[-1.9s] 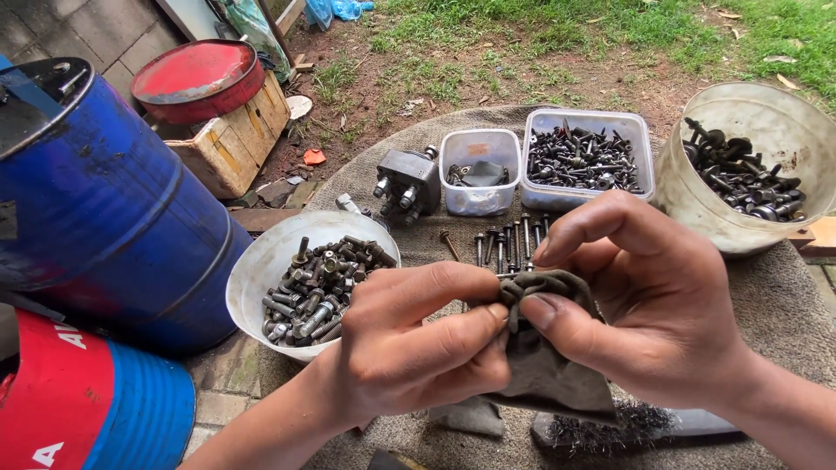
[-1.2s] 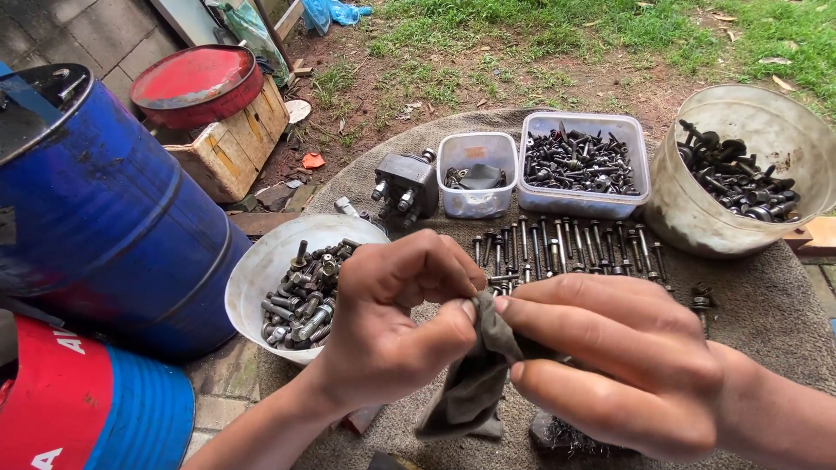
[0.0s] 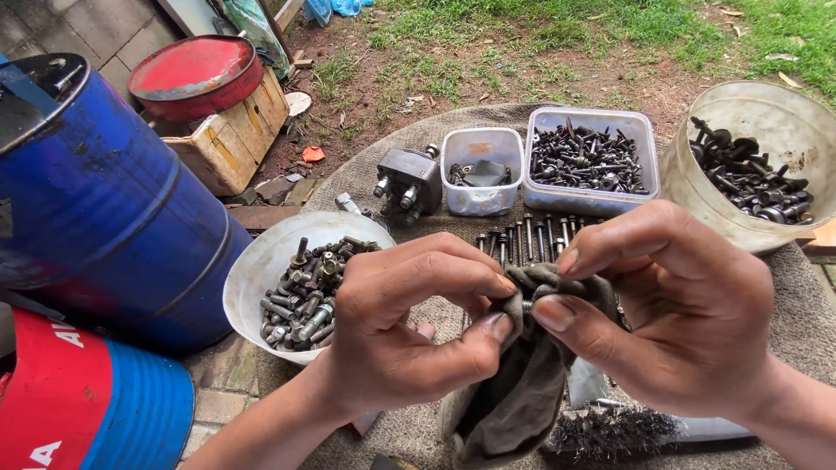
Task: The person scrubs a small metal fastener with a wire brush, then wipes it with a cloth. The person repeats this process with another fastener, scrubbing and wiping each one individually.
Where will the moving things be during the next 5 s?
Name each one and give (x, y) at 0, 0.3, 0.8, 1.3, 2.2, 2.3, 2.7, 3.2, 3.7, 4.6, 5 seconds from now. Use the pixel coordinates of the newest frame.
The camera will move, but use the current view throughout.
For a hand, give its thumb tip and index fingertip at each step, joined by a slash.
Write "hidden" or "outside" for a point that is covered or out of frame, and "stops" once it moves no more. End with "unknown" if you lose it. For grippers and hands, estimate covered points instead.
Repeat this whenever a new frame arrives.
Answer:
dirty olive-gray cloth: (525, 368) (527, 371) (512, 388) (507, 361) (525, 375) (523, 378) (513, 391) (508, 372) (521, 374) (519, 379) (524, 357)
small steel hex bolt: (526, 305) (524, 306) (519, 308) (514, 309) hidden hidden hidden (514, 324) hidden hidden (527, 300)
left hand: (510, 312)/(506, 292) (508, 315)/(503, 302) (495, 339)/(479, 339) (466, 300)/(464, 285) (506, 324)/(497, 308) (501, 327)/(496, 317) (495, 336)/(475, 340) (467, 317)/(464, 306) (499, 333)/(501, 319) (496, 331)/(494, 324) (483, 325)/(504, 286)
right hand: (550, 311)/(575, 259) (541, 311)/(564, 266) (526, 346)/(576, 327) (554, 312)/(593, 268) (543, 320)/(582, 288) (541, 325)/(575, 291) (526, 343)/(565, 327) (553, 317)/(595, 277) (552, 309)/(595, 277) (534, 315)/(574, 290) (552, 282)/(600, 255)

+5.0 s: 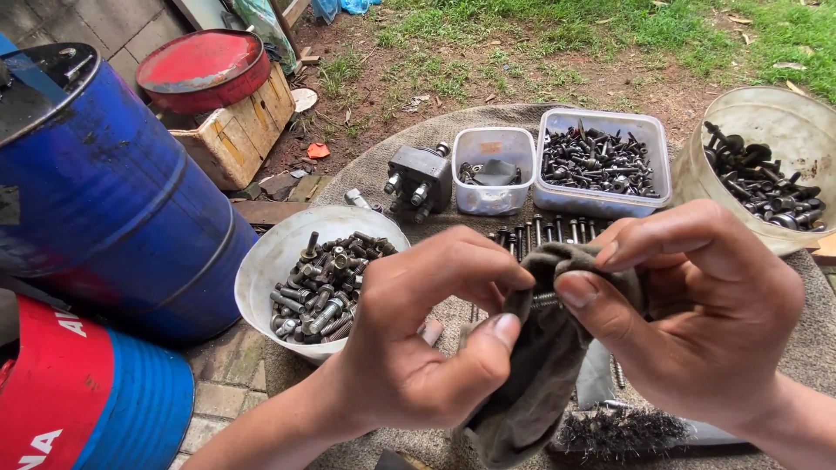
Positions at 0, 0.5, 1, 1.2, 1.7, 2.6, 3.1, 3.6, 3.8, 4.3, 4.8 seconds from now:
dirty olive-gray cloth: (542, 355) (539, 371) (539, 375) (544, 378) (554, 384) (523, 367) (519, 352) (533, 370) (531, 371) (512, 376) (507, 376)
small steel hex bolt: (546, 299) (531, 311) (533, 314) (533, 315) (535, 318) (526, 290) (537, 279) (537, 292) (525, 295) (518, 297) (520, 308)
left hand: (504, 322)/(526, 284) (521, 322)/(528, 303) (516, 322)/(526, 318) (514, 325)/(525, 318) (522, 323)/(527, 311) (500, 301)/(515, 279) (474, 279)/(507, 270) (519, 304)/(518, 282) (505, 306)/(511, 294) (497, 304)/(499, 296) (499, 319)/(497, 315)
right hand: (569, 282)/(619, 256) (559, 302)/(603, 276) (551, 307)/(591, 283) (551, 305)/(590, 285) (545, 286)/(566, 280) (546, 307)/(546, 284) (558, 296)/(560, 276) (552, 309)/(555, 292) (540, 317)/(542, 287) (530, 319)/(532, 286) (534, 330)/(537, 287)

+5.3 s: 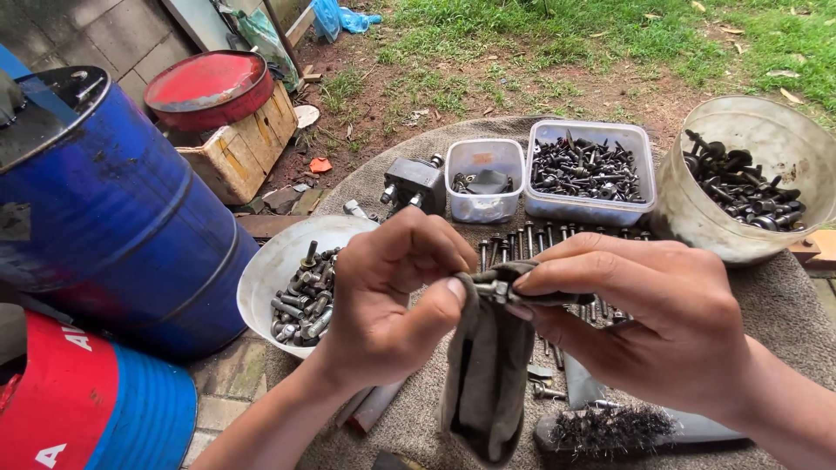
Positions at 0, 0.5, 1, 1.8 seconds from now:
small steel hex bolt: (492, 289) (513, 291) (503, 281) hidden
left hand: (458, 284)/(456, 274) (472, 294)/(502, 289) (496, 294)/(502, 268) (502, 299)/(504, 282)
right hand: (525, 309)/(523, 287) (521, 312)/(535, 284) (537, 306)/(551, 254) (531, 309)/(547, 292)

